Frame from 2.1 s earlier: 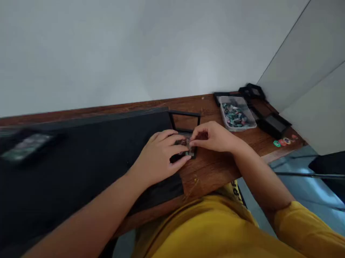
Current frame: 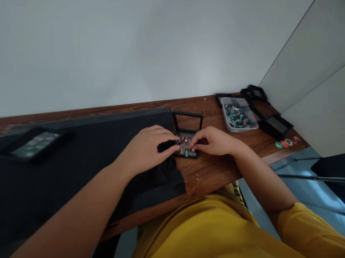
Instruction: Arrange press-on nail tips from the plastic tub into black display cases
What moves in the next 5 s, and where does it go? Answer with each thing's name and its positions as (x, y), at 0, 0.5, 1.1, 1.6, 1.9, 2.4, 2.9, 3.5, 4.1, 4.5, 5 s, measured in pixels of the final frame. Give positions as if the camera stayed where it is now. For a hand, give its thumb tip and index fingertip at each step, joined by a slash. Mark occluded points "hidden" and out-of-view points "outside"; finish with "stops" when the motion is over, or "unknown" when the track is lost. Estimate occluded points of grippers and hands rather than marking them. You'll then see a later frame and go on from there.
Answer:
lilac and silver press-on nail tip: hidden hidden hidden hidden hidden hidden hidden (198, 144) (198, 147) (200, 150) (204, 150)
left hand: (179, 145)/(180, 142) (179, 146)/(179, 144) (180, 148)/(178, 147) stops
right hand: (194, 147)/(189, 151) (193, 153)/(186, 145) (193, 152)/(185, 147) (191, 150)/(185, 144) (216, 112)/(214, 107) (237, 121)/(237, 119) (245, 102)/(245, 100) (194, 147)/(200, 140) (199, 146)/(198, 143) (199, 152)/(199, 151) (203, 156)/(201, 145)

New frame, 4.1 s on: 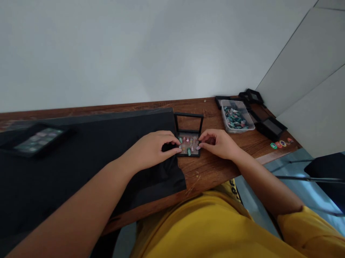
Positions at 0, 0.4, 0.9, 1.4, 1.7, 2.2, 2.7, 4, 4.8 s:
lilac and silver press-on nail tip: (198, 146) (200, 149) (203, 149) (204, 145) (205, 148) (201, 157) (202, 155) (196, 154) (196, 152)
left hand: (182, 147)/(180, 148) (182, 148)/(180, 148) (182, 148)/(179, 147) (181, 148)/(180, 146) (190, 151)/(190, 141) (198, 155)/(199, 155) (198, 156)/(201, 153) (196, 155)/(197, 150) (197, 156)/(197, 149)
right hand: (198, 145)/(198, 142) (199, 151)/(199, 150) (203, 155)/(201, 145) (202, 150)/(203, 138) (207, 151)/(202, 137) (203, 159)/(197, 146) (202, 155)/(196, 148) (200, 151)/(197, 152) (198, 156)/(198, 149)

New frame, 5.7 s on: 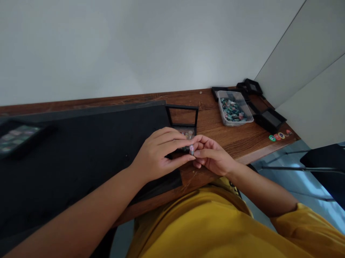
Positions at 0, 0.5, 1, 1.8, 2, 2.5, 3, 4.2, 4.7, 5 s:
lilac and silver press-on nail tip: (192, 150) (192, 150) (192, 150) (191, 151) (191, 151) (195, 179) (195, 179) hidden (190, 147) (191, 148)
left hand: (193, 154)/(196, 144) (193, 154)/(195, 144) (192, 154)/(196, 143) (192, 155)/(198, 144) (191, 154)/(198, 144) (190, 151)/(193, 149) (190, 153)/(192, 150) (205, 209)/(210, 217) (192, 146)/(185, 126) (193, 149)/(189, 131)
right hand: (193, 156)/(192, 145) (194, 155)/(192, 144) (193, 155)/(192, 145) (194, 155)/(192, 145) (194, 155)/(192, 144) (194, 154)/(193, 143) (204, 148)/(205, 140) (204, 145)/(206, 138) (195, 156)/(195, 143) (188, 156)/(188, 144)

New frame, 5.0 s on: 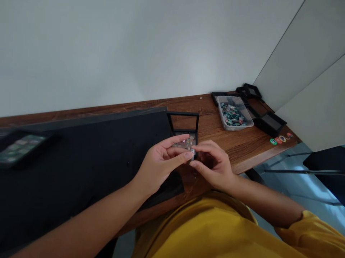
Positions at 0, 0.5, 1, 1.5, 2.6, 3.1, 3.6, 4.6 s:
lilac and silver press-on nail tip: (193, 153) (196, 144) (193, 147) stops
left hand: (195, 155)/(190, 136) (176, 137)/(174, 130) (173, 133)/(173, 135) (171, 135)/(164, 149) (186, 151)/(185, 147) (184, 148)/(184, 146) (184, 148)/(182, 148) (184, 148)/(185, 144)
right hand: (190, 162)/(190, 150) (195, 149)/(194, 141) (192, 153)/(191, 145) (195, 151)/(195, 147) (196, 154)/(194, 154) (195, 153)/(193, 154) (195, 152)/(195, 152) (194, 153)/(194, 151)

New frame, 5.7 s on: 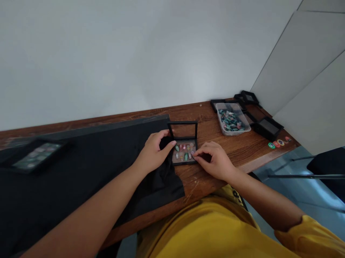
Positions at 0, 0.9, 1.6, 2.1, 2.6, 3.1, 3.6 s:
black hinged display case: (184, 148) (188, 155) (189, 160) (191, 162) (191, 162) (190, 152) (193, 151)
left hand: (174, 140)/(173, 132) (176, 141)/(175, 140) (180, 156)/(185, 152) (188, 181)/(191, 145) (189, 180)/(192, 147) (188, 166)/(190, 133) (190, 164)/(190, 131)
right hand: (196, 157)/(193, 158) (204, 146)/(206, 136) (194, 163)/(199, 167) (198, 150)/(195, 148) (197, 150)/(195, 148) (192, 160)/(195, 138) (193, 161)/(194, 145)

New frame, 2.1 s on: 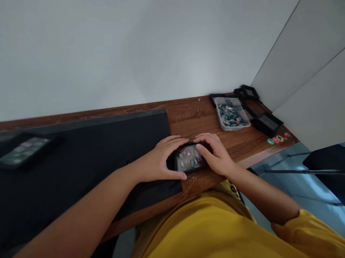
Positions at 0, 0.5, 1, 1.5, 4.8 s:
black hinged display case: (189, 158) (189, 158) (188, 148) (191, 147) (76, 127)
left hand: (186, 177)/(188, 140) (187, 176)/(190, 142) (185, 162)/(188, 128) (188, 160)/(188, 125) (128, 118)/(91, 107)
right hand: (196, 146)/(193, 144) (195, 146)/(193, 144) (190, 156)/(193, 133) (191, 156)/(192, 141) (224, 122)/(219, 121)

